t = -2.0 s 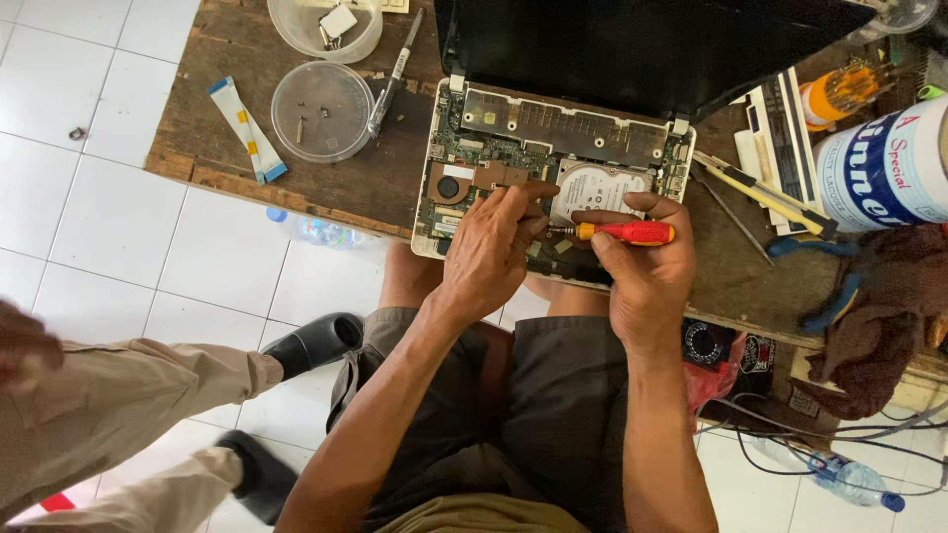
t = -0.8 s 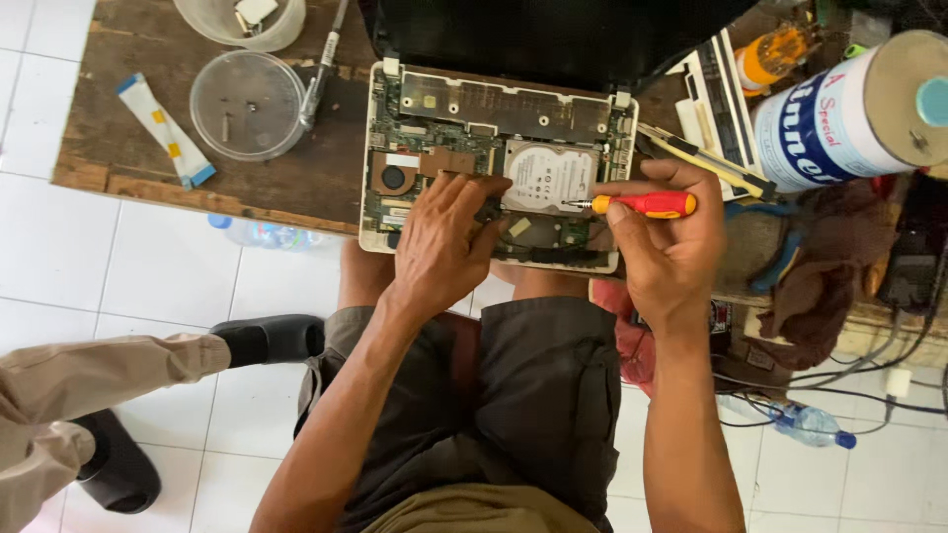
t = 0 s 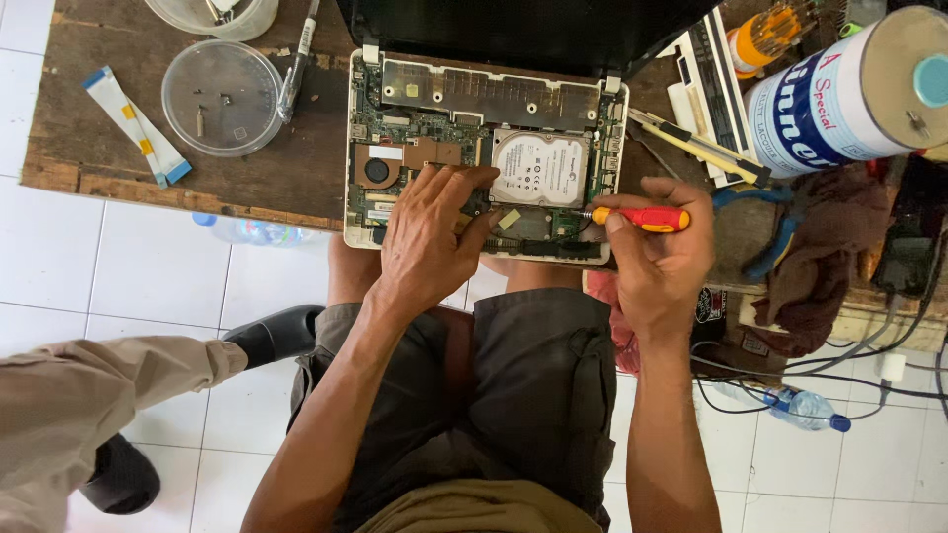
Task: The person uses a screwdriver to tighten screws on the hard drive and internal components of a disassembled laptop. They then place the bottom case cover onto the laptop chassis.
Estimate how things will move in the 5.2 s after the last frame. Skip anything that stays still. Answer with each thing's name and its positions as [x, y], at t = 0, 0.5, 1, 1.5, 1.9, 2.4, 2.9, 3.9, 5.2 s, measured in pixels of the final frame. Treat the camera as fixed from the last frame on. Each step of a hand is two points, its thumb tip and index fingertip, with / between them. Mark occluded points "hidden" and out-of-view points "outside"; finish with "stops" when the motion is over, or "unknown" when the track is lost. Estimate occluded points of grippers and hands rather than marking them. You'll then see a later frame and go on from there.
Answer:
red and yellow screwdriver: [637, 218] [634, 217] [631, 219] [635, 215] [634, 216] [636, 215] [636, 214] [640, 210] [622, 186]
left hand: [500, 215]/[497, 176] [497, 214]/[496, 173] [499, 213]/[496, 176] [502, 212]/[499, 173] [502, 218]/[500, 178] [500, 215]/[502, 171] [501, 214]/[500, 175] [501, 211]/[500, 172] [573, 220]/[586, 187]
right hand: [616, 218]/[651, 189] [613, 218]/[643, 189] [604, 217]/[636, 191] [607, 215]/[638, 189] [603, 217]/[635, 187] [608, 216]/[639, 187] [611, 215]/[639, 185] [612, 213]/[629, 188] [579, 185]/[625, 211]

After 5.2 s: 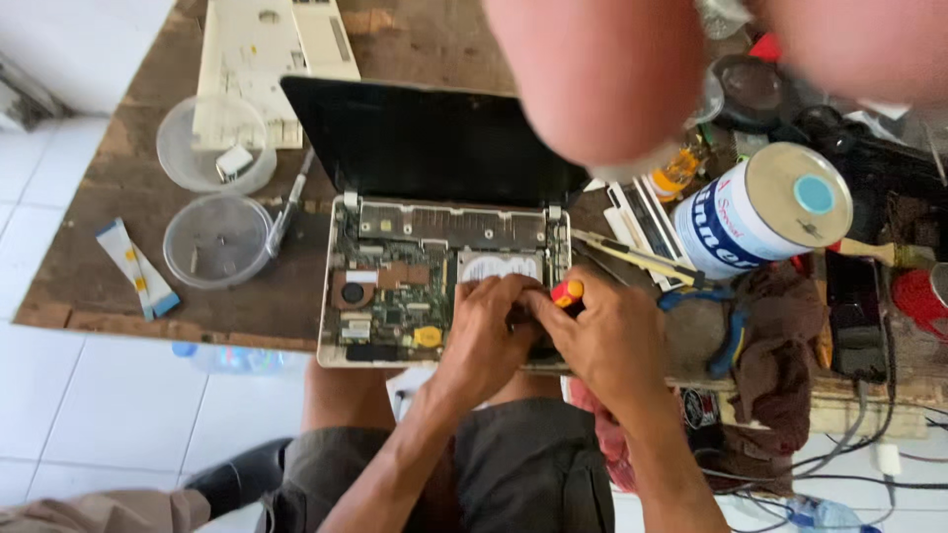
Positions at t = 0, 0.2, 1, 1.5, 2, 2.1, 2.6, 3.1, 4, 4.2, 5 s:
left hand: [533, 326]/[539, 297] [528, 315]/[549, 299] [533, 313]/[550, 293] [536, 308]/[555, 289] [547, 308]/[550, 311] [548, 312]/[561, 302] [549, 314]/[540, 326] [507, 305]/[517, 313] [550, 317]/[549, 318] [540, 316]/[549, 295] [536, 310]/[551, 296]
right hand: [529, 294]/[573, 314] [526, 303]/[566, 284] [545, 306]/[559, 290] [546, 307]/[563, 291] [548, 312]/[553, 277] [550, 312]/[555, 292] [549, 317]/[557, 295] [552, 291]/[567, 285] [550, 314]/[562, 308] [547, 312]/[560, 303] [556, 312]/[567, 301]

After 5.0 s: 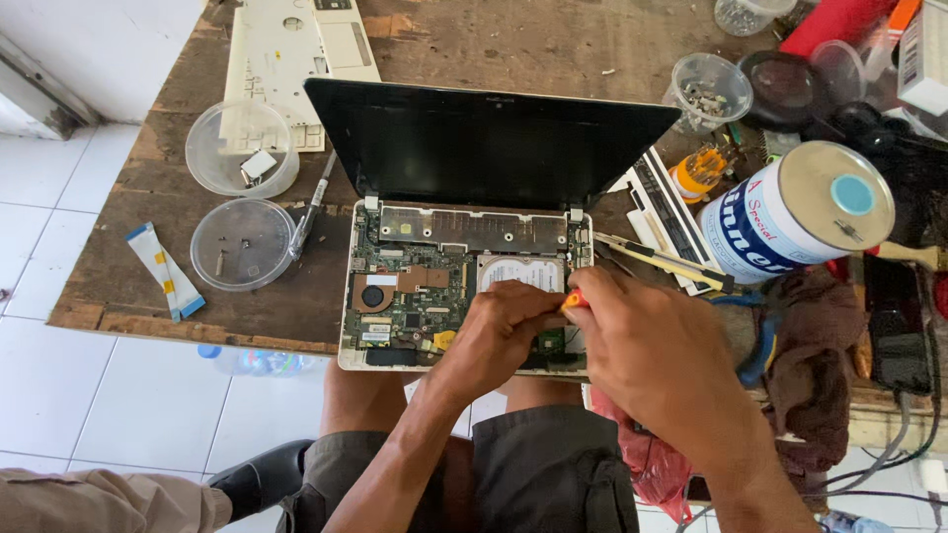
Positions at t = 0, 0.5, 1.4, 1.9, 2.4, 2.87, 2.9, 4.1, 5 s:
red and yellow screwdriver: [573, 301] [561, 302] [621, 311] [601, 315] [617, 310] [617, 300] [616, 300] [627, 297] [623, 296]
left hand: [557, 315]/[573, 301] [554, 324]/[554, 322] [525, 290]/[539, 270] [530, 294]/[541, 271] [536, 302]/[547, 275] [551, 311]/[551, 297] [549, 310]/[548, 302] [543, 299]/[550, 301] [542, 305]/[550, 305]
right hand: [578, 317]/[590, 306] [568, 317]/[575, 309] [636, 319]/[638, 290] [606, 323]/[612, 295] [628, 321]/[631, 292] [633, 312]/[636, 285] [631, 313]/[634, 286] [591, 310]/[592, 295] [588, 306]/[590, 296]

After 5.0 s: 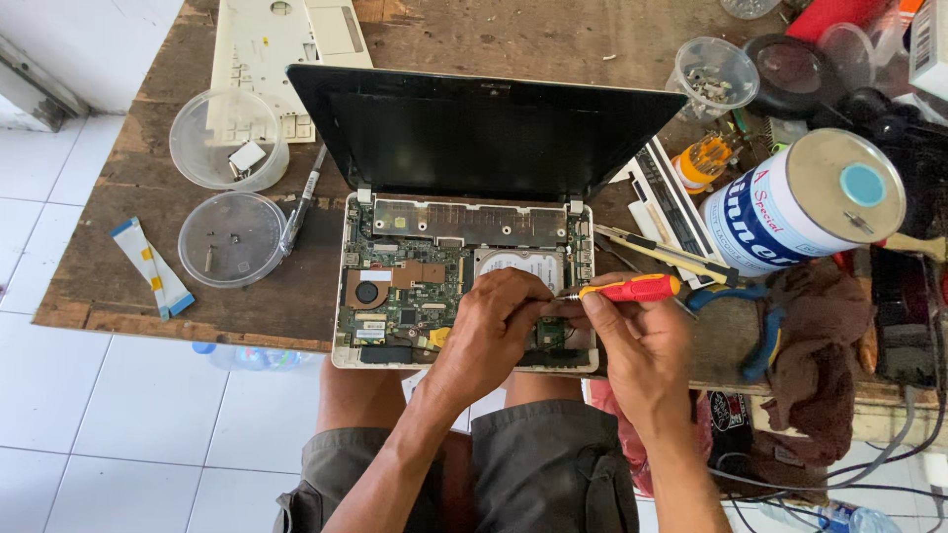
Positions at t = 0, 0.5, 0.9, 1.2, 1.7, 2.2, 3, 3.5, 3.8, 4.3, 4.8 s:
red and yellow screwdriver: [625, 290] [623, 295] [622, 296] [615, 303] [611, 306] [613, 301] [604, 300] [592, 302] stops
left hand: [541, 300]/[550, 299] [541, 301]/[549, 297] [543, 304]/[549, 301] [542, 302]/[549, 301] [542, 306]/[548, 302] [542, 306]/[550, 301] [511, 287]/[530, 262] [515, 288]/[533, 266] [516, 290]/[536, 268] [518, 288]/[536, 268] [529, 307]/[549, 291]
right hand: [589, 301]/[591, 290] [586, 303]/[588, 293] [583, 306]/[585, 294] [584, 309]/[588, 295] [583, 310]/[591, 297] [585, 305]/[592, 295] [577, 313]/[577, 310] [567, 316]/[571, 310] [566, 315]/[568, 311] [565, 316]/[572, 311] [561, 314]/[572, 318]

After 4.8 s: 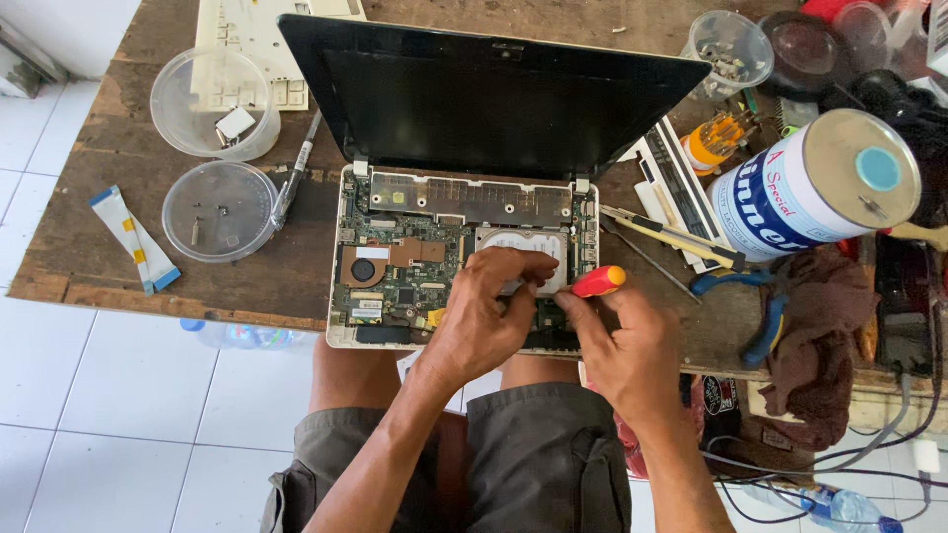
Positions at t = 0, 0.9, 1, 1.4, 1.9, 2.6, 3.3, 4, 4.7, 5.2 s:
red and yellow screwdriver: [594, 283] [595, 289] [597, 287] [627, 277] [629, 277] [624, 285] [617, 284] [602, 280] [597, 307] [598, 307]
left hand: [533, 288]/[555, 271] [530, 276]/[552, 259] [531, 280]/[551, 263] [544, 305]/[555, 277] [548, 297]/[546, 287] [549, 294]/[550, 293] [548, 297]/[548, 292] [531, 289]/[550, 257] [510, 263]/[526, 245] [510, 264]/[528, 244]
right hand: [566, 295]/[577, 300] [566, 302]/[573, 299] [569, 298]/[575, 296] [594, 285]/[597, 277] [599, 283]/[603, 273] [598, 290]/[602, 279] [581, 292]/[589, 282] [573, 296]/[582, 289] [568, 311]/[574, 298] [569, 313]/[573, 298]

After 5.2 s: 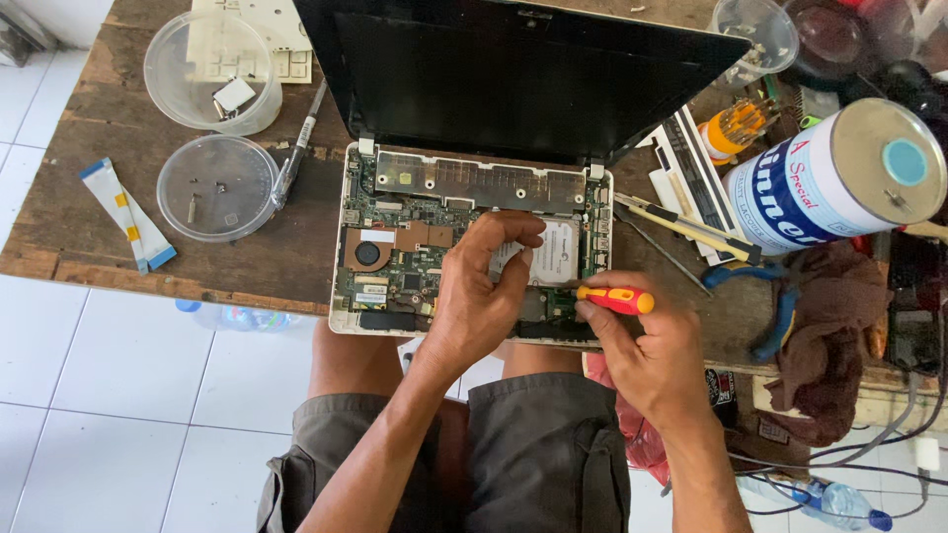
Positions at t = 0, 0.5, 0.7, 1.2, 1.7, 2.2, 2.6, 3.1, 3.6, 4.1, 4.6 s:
red and yellow screwdriver: [613, 298] [610, 295] [610, 295] [606, 278] [603, 274] [597, 276] [595, 267] [597, 267] [603, 266] [616, 271] [622, 279]
left hand: [522, 251]/[543, 230] [521, 252]/[540, 234] [521, 252]/[542, 234] [546, 264]/[567, 242] [567, 291]/[578, 271] [567, 287]/[572, 282] [567, 293]/[565, 290] [575, 289]/[588, 265] [571, 289]/[580, 283] [580, 295]/[576, 294] [577, 296]/[594, 270]
right hand: [582, 303]/[587, 287] [581, 300]/[584, 286] [581, 299]/[585, 288] [576, 291]/[587, 287] [574, 276]/[592, 280] [589, 277]/[579, 259] [549, 278]/[593, 270] [602, 276]/[609, 258] [594, 267]/[633, 266] [593, 274]/[659, 291] [588, 283]/[663, 308]

